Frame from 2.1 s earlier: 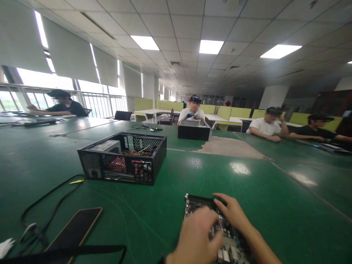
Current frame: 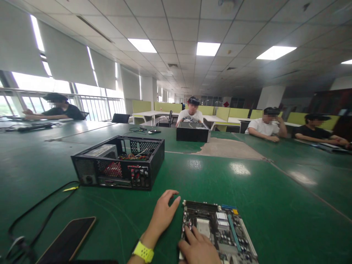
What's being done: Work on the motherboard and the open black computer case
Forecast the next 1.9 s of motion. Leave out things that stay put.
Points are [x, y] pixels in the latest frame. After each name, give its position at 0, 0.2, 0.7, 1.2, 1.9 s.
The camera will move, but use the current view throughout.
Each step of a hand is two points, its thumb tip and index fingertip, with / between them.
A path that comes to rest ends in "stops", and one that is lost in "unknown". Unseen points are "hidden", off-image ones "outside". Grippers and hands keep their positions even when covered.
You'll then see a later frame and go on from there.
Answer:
motherboard: [216, 233] [218, 231] [238, 206] [258, 190] [259, 189]
left hand: [179, 197]/[180, 194] [178, 196]/[179, 194] [176, 195]/[177, 195] [161, 181]/[160, 171] [152, 165]/[149, 168]
right hand: outside/[177, 248] outside/[183, 248] [217, 218]/[211, 212] [249, 201]/[246, 193] [249, 190]/[252, 184]

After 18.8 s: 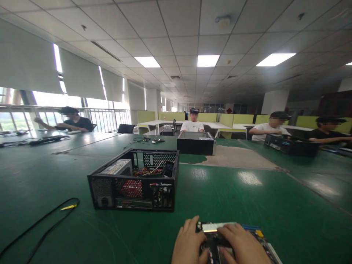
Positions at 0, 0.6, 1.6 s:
left hand: [206, 254]/[209, 245] [208, 245]/[212, 240] [202, 239]/[205, 231]
right hand: [226, 253]/[215, 237] [228, 233]/[221, 234] [228, 229]/[225, 231]

